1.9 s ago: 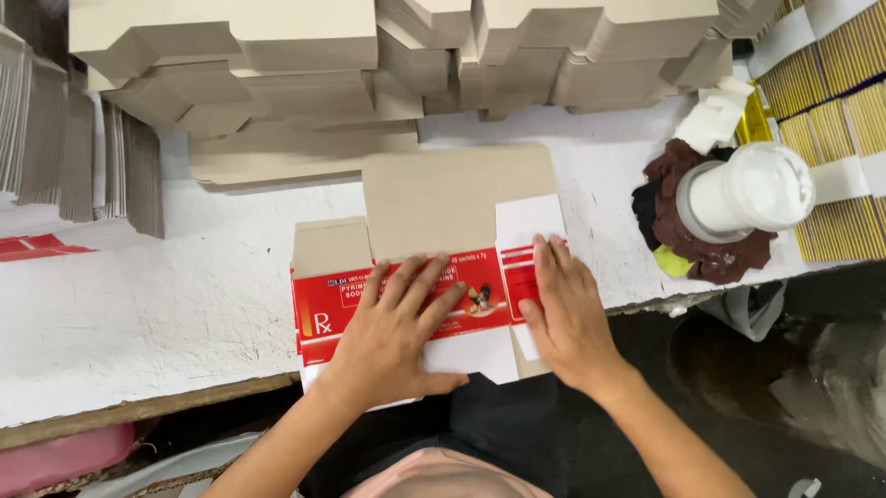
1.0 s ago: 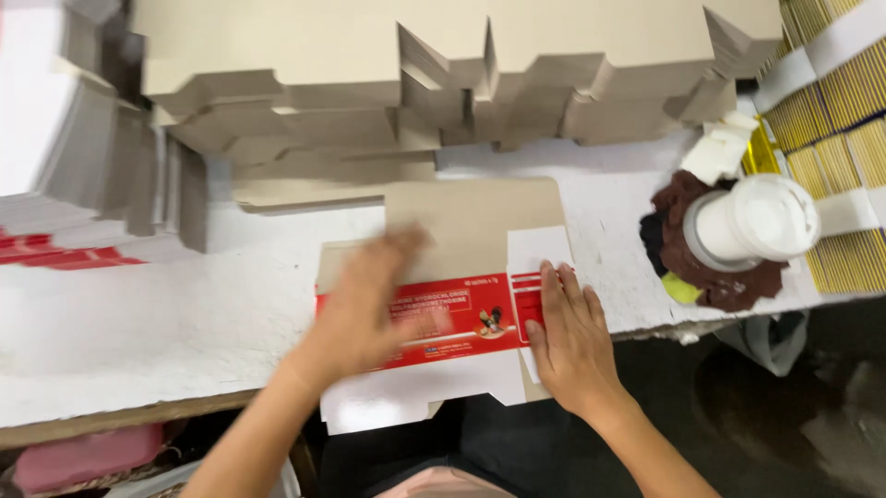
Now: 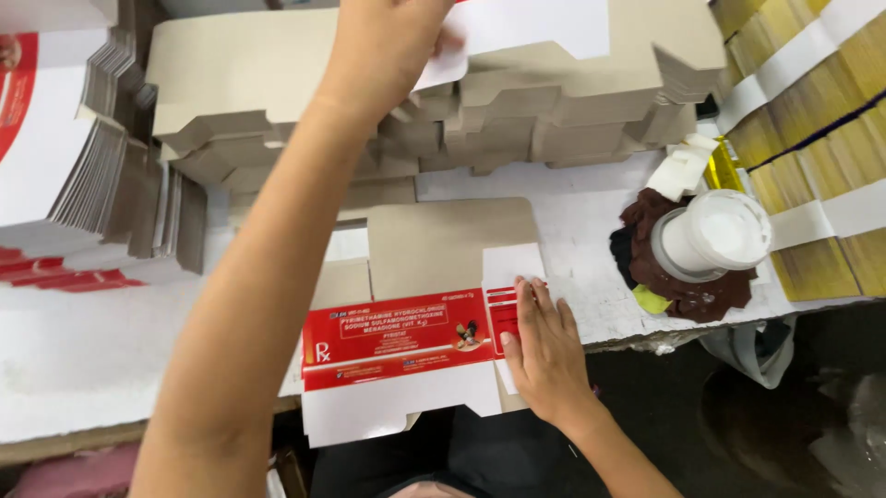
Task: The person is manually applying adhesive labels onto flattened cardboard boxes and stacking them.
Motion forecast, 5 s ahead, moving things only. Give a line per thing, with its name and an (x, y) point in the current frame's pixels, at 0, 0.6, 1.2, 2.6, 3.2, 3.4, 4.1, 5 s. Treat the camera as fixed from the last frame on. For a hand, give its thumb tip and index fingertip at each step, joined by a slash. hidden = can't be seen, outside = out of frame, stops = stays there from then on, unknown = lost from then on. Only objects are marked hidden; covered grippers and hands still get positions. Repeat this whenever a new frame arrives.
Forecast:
red and white flat carton: (494, 43) (525, 39) (524, 44) (440, 336) (445, 329) (444, 326) (452, 308) (454, 304)
right hand: (507, 336)/(525, 280) (504, 336)/(521, 281) (503, 338)/(522, 280) (509, 407)/(498, 337) (508, 350)/(530, 293) (515, 346)/(534, 292) (494, 358)/(535, 283) (502, 355)/(522, 290)

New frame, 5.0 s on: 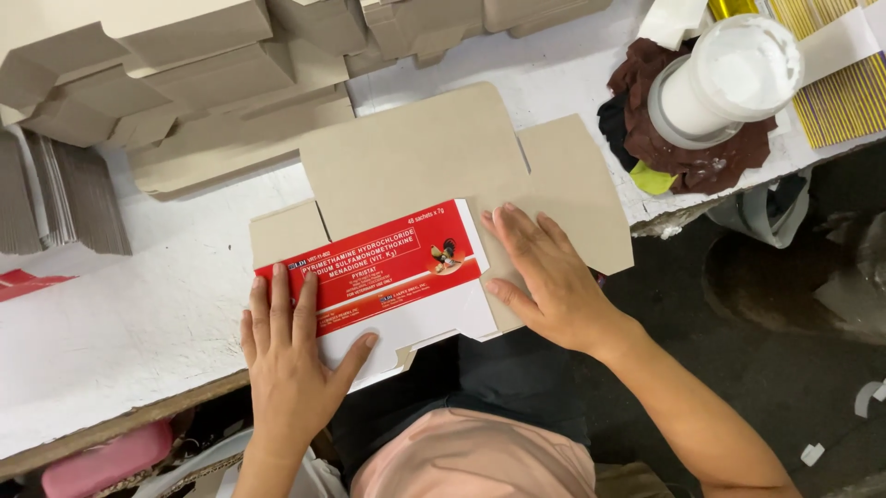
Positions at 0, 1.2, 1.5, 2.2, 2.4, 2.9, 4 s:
left hand: (371, 338)/(302, 277) (451, 345)/(410, 241) (447, 359)/(394, 241) (448, 359)/(399, 244) (444, 355)/(404, 246) (445, 349)/(416, 248) (448, 350)/(419, 247)
right hand: (491, 285)/(503, 208) (657, 175)/(738, 83) (687, 146)/(747, 85) (715, 145)/(753, 92) (759, 146)/(761, 113) (502, 238)/(483, 209) (571, 249)/(558, 204)

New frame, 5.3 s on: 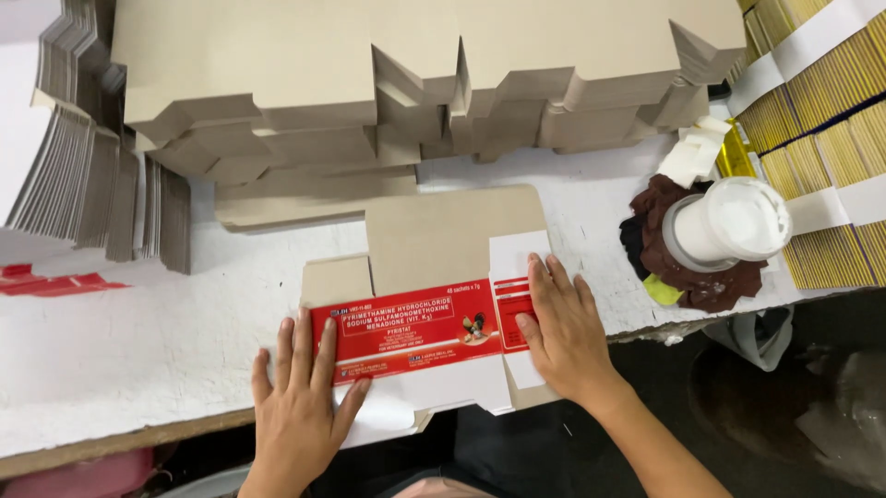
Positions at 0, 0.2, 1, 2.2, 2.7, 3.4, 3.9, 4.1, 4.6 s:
red and white flat carton: (464, 35) (464, 35) (464, 35) (464, 35) (464, 35) (464, 35) (473, 18) (482, 17) (554, 18)
left hand: (365, 382)/(324, 323) (366, 381)/(327, 319) (472, 391)/(443, 330) (520, 370)/(498, 307) (502, 328)/(499, 304) (508, 341)/(494, 299) (509, 354)/(486, 301) (507, 355)/(485, 299) (510, 364)/(488, 300)
right hand: (521, 316)/(536, 260) (520, 315)/(538, 258) (512, 316)/(533, 258) (334, 179)/(314, 57) (288, 139)/(242, 18) (311, 16)/outside (309, 138)/(249, 59) (363, 87)/(309, 13) (527, 120)/(519, 3)

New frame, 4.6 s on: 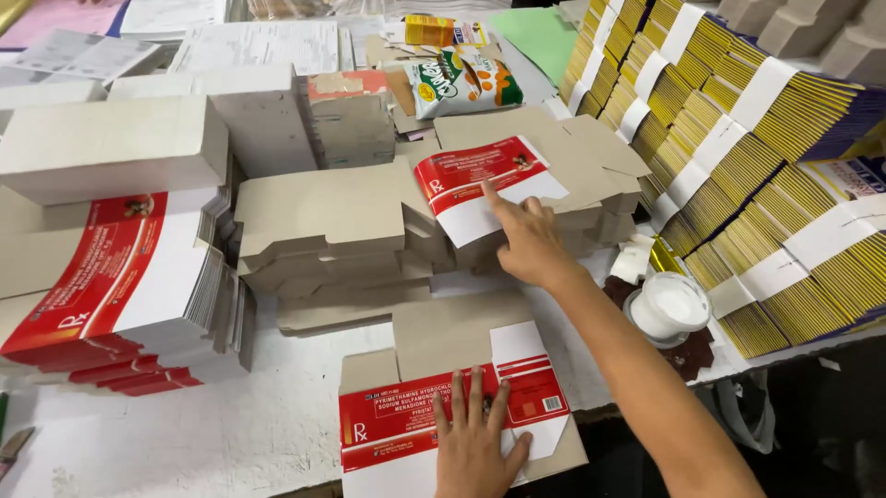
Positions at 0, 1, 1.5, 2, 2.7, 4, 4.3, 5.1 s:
red and white flat carton: (460, 398) (455, 396) (353, 357) (437, 287) outside hidden hidden hidden
red and white flat carton: (519, 173) (533, 173) (480, 352) (458, 395) (437, 386) (471, 373) stops
left hand: (527, 433)/(501, 378) (528, 430)/(501, 377) (528, 491)/(503, 443) outside outside (394, 452)/(363, 405) (394, 448)/(363, 402) (393, 459)/(362, 407)
right hand: (509, 238)/(492, 172) (573, 222)/(554, 172) (501, 436)/(468, 391) (505, 386)/(514, 337) (511, 379)/(524, 329) (499, 394)/(535, 325) (500, 392)/(538, 324) (505, 433)/(532, 330)

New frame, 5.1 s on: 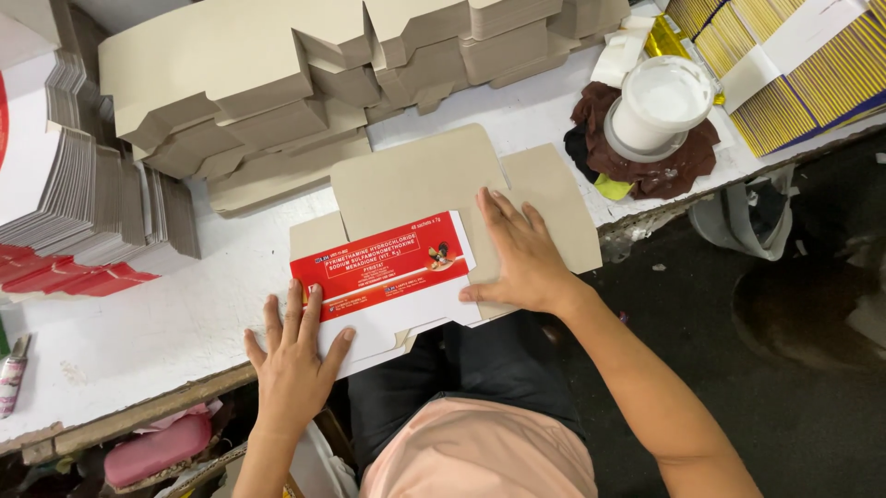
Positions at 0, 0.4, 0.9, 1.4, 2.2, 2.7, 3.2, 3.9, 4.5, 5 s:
red and white flat carton: (432, 242) (434, 246) (435, 247) (429, 249) (418, 248) (415, 242) (417, 240) (413, 239) (412, 234) (399, 242)
left hand: (350, 335)/(313, 290) (313, 315)/(308, 291) (305, 319)/(298, 277) (432, 336)/(399, 247) (427, 341)/(399, 245) (426, 331)/(396, 251) (429, 329)/(405, 253) (427, 326)/(404, 253) (428, 334)/(405, 250) (413, 323)/(389, 249)
right hand: (461, 302)/(488, 190) (463, 308)/(488, 193) (464, 307)/(491, 195) (466, 308)/(493, 195) (614, 158)/(658, 118) (650, 150)/(671, 117) (485, 244)/(470, 220) (484, 243)/(464, 232) (535, 226)/(545, 166) (482, 249)/(484, 193)

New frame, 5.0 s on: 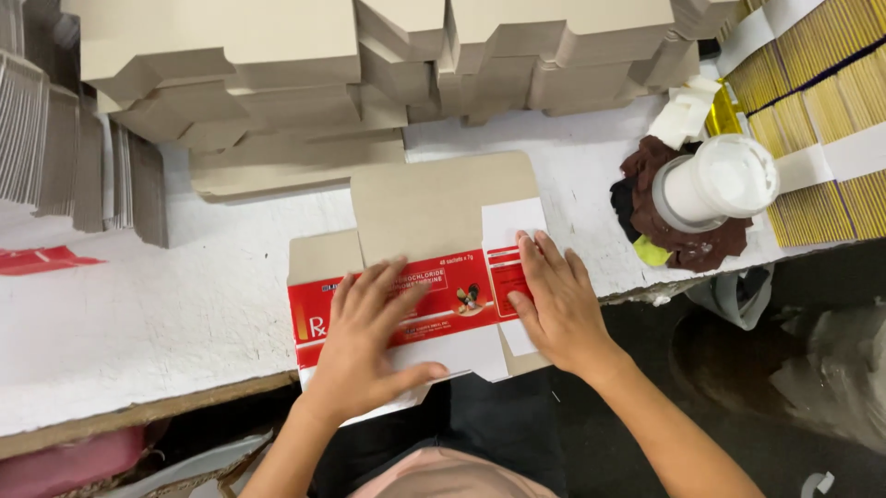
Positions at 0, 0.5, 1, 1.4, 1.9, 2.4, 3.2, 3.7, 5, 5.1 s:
red and white flat carton: (429, 279) (429, 282) (431, 287) (429, 295) (428, 300) (418, 308) (425, 309) (421, 304) hidden hidden
red and white flat carton: (457, 11) (457, 11) (457, 11) (457, 11) (457, 11) outside outside outside (455, 318) (447, 315)
left hand: (445, 380)/(422, 289) (358, 361)/(314, 306) (347, 342)/(305, 289) (511, 362)/(497, 303) (520, 362)/(506, 306) (517, 370)/(503, 310) (514, 365)/(500, 308) (511, 362)/(495, 303) unknown
right hand: (515, 296)/(529, 238) (512, 298)/(525, 237) (512, 301)/(520, 240) (523, 304)/(530, 242) (364, 182)/(328, 73) (275, 81)/outside (486, 60)/outside (536, 95)/(522, 10) (446, 423)/(406, 387) (451, 375)/(423, 322)

